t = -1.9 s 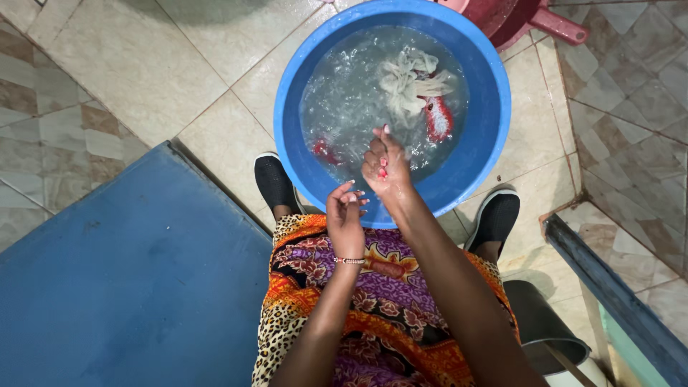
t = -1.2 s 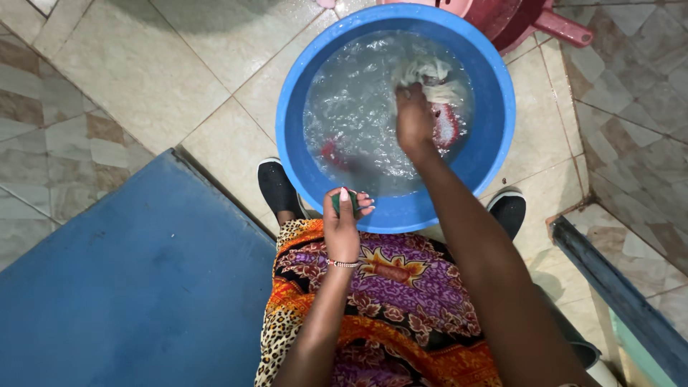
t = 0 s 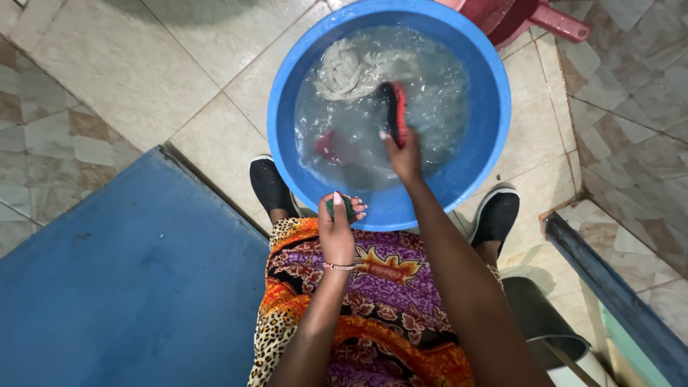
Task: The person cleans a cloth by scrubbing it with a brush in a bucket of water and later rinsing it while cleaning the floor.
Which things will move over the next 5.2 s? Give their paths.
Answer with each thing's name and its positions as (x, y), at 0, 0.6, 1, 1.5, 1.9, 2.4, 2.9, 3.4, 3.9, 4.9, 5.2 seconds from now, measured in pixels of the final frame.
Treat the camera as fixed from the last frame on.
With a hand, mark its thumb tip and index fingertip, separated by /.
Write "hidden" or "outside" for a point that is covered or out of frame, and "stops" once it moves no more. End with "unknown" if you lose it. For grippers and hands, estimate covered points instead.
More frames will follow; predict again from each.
red and black scrub brush: (394, 113) (389, 134) (388, 159) (393, 130) (393, 146) (402, 152) (428, 132) (403, 137) (390, 187) hidden hidden
green scouring pad: (342, 209) (339, 213) (338, 212) (329, 214) (325, 214) (321, 214) (331, 216) (341, 219) (360, 183) hidden hidden
left hand: (335, 198)/(345, 197) (333, 201)/(343, 201) (335, 197)/(347, 200) (332, 200)/(345, 200) (335, 206)/(338, 202) (329, 194)/(334, 180) (342, 195)/(349, 225) (322, 196)/(342, 185) (305, 253)/(328, 184) outside outside
right hand: (387, 141)/(405, 128) (383, 154)/(397, 127) (382, 160)/(371, 144) (376, 141)/(396, 112) (396, 152)/(389, 135) (390, 160)/(390, 138) (407, 149)/(445, 107) (389, 131)/(392, 122) (399, 171)/(379, 163) unknown

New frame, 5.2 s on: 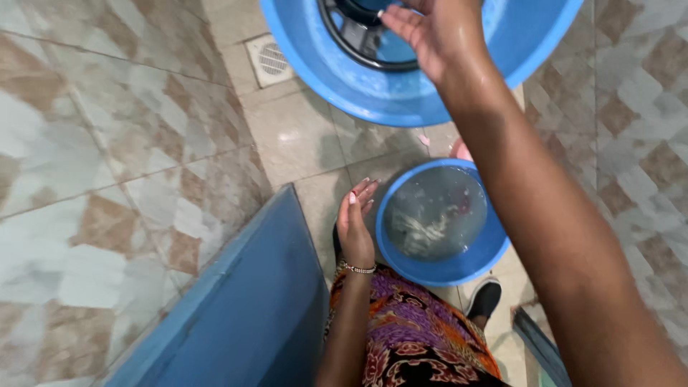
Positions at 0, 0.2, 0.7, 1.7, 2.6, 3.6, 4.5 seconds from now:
red and black scrub brush: (370, 19) (354, 50) hidden hidden hidden hidden hidden
pink slotted soap dish: (462, 151) (462, 151) (462, 151) (465, 150) (408, 240) (407, 245) (394, 257)
beige soap bar: (480, 154) (480, 154) (480, 154) (478, 155) (442, 220) hidden hidden
pale pink soap piece: hidden hidden hidden (472, 157) (473, 226) (506, 203) (506, 203)
left hand: (352, 196)/(366, 182) (383, 210)/(396, 200) (443, 242)/(452, 241) (441, 231)/(447, 230) (427, 255)/(421, 245) (420, 256)/(416, 253) (400, 256)/(396, 252)
right hand: outside (504, 102)/(512, 80) (501, 175)/(507, 172) (495, 154)/(490, 142) (439, 251)/(440, 227) (455, 217)/(457, 205) (425, 239)/(415, 233)

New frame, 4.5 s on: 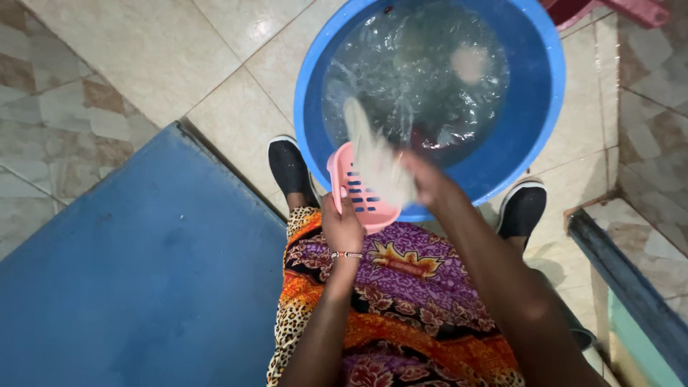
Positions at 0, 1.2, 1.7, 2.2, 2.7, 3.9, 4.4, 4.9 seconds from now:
off-white cloth: (378, 161) (389, 138) (419, 98) (373, 159) (395, 186) (413, 106) (389, 176) (366, 171)
pink slotted soap dish: (362, 189) (381, 172) (369, 165) (367, 159) (388, 171) (362, 157) (369, 161) (379, 154)
left hand: (347, 200)/(344, 192) (369, 181)/(364, 177) (369, 193)/(354, 178) (363, 187)/(355, 183) (361, 186)/(364, 177) (349, 181)/(335, 182) (351, 184)/(343, 185) (354, 182)/(345, 183)
right hand: (389, 160)/(374, 152) (396, 129)/(405, 107) (440, 89)/(454, 75) (380, 144)/(374, 130) (404, 237)/(382, 183) (426, 115)/(438, 96) (389, 184)/(382, 169) (372, 170)/(368, 164)

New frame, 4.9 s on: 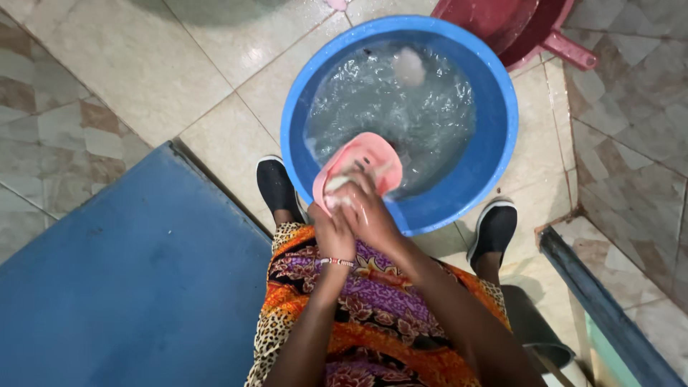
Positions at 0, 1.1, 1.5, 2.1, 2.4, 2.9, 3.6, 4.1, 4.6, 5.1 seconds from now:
off-white cloth: (340, 189) (328, 233) (392, 119) (393, 123) (389, 103) (365, 198) (397, 194) (398, 132) (357, 264) (440, 162)
pink slotted soap dish: (358, 174) (352, 172) (364, 176) (352, 190) (335, 183) (353, 190) (335, 180) (325, 181) (362, 178) (325, 178)
left hand: (334, 199)/(327, 200) (356, 204)/(341, 196) (367, 218)/(367, 205) (335, 207)/(327, 203) (334, 200)/(318, 196) (346, 201)/(336, 195) (333, 201)/(318, 198) (331, 202)/(313, 204) (352, 197)/(378, 200) (326, 201)/(357, 195)
right hand: (350, 189)/(346, 183) (326, 245)/(325, 231) (377, 143)/(401, 108) (395, 120)/(401, 114) (404, 85)/(396, 85) (378, 211)/(372, 201) (410, 190)/(401, 191) (415, 112)/(390, 116) (358, 254)/(345, 244) (437, 162)/(441, 156)

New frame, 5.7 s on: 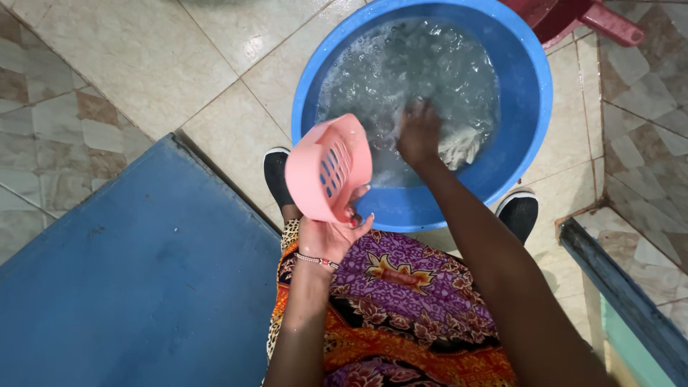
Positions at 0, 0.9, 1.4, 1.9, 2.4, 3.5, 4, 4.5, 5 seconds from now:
off-white cloth: (459, 147) (459, 147) (459, 147) (459, 147) (459, 147) (459, 147) (413, 149) (363, 187) (330, 185)
pink slotted soap dish: (329, 169) (324, 160) (302, 159) (335, 159) (353, 187) hidden hidden hidden hidden
pale pink soap piece: hidden hidden (402, 124) (306, 190) (295, 267) hidden hidden hidden hidden
left hand: (324, 196)/(351, 186) (303, 196)/(308, 176) (296, 196)/(287, 182) (333, 195)/(321, 188) (331, 230)/(321, 207) (179, 251)/(186, 219) (372, 158)/(379, 160) (340, 198)/(351, 195) (306, 223)/(320, 207)
right hand: (405, 128)/(412, 95) (340, 169)/(332, 151) (407, 132)/(402, 124) (355, 192)/(359, 153) (404, 228)/(417, 178) unknown

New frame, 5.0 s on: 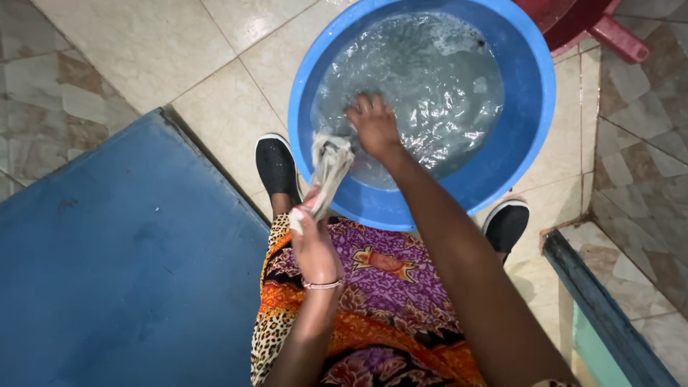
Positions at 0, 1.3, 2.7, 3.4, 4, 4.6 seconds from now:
off-white cloth: (327, 174) (362, 189) (376, 171) (399, 118) (398, 145) (389, 168)
left hand: (300, 211)/(314, 196) (363, 178)/(375, 187) (377, 163)/(381, 160) (372, 129)/(382, 131) (381, 149)/(395, 138) (380, 158)/(386, 152)
right hand: (362, 126)/(349, 110) (371, 189)/(379, 188) (371, 167)/(380, 157) (403, 146)/(407, 128) (372, 188)/(375, 182) (402, 130)/(404, 136)

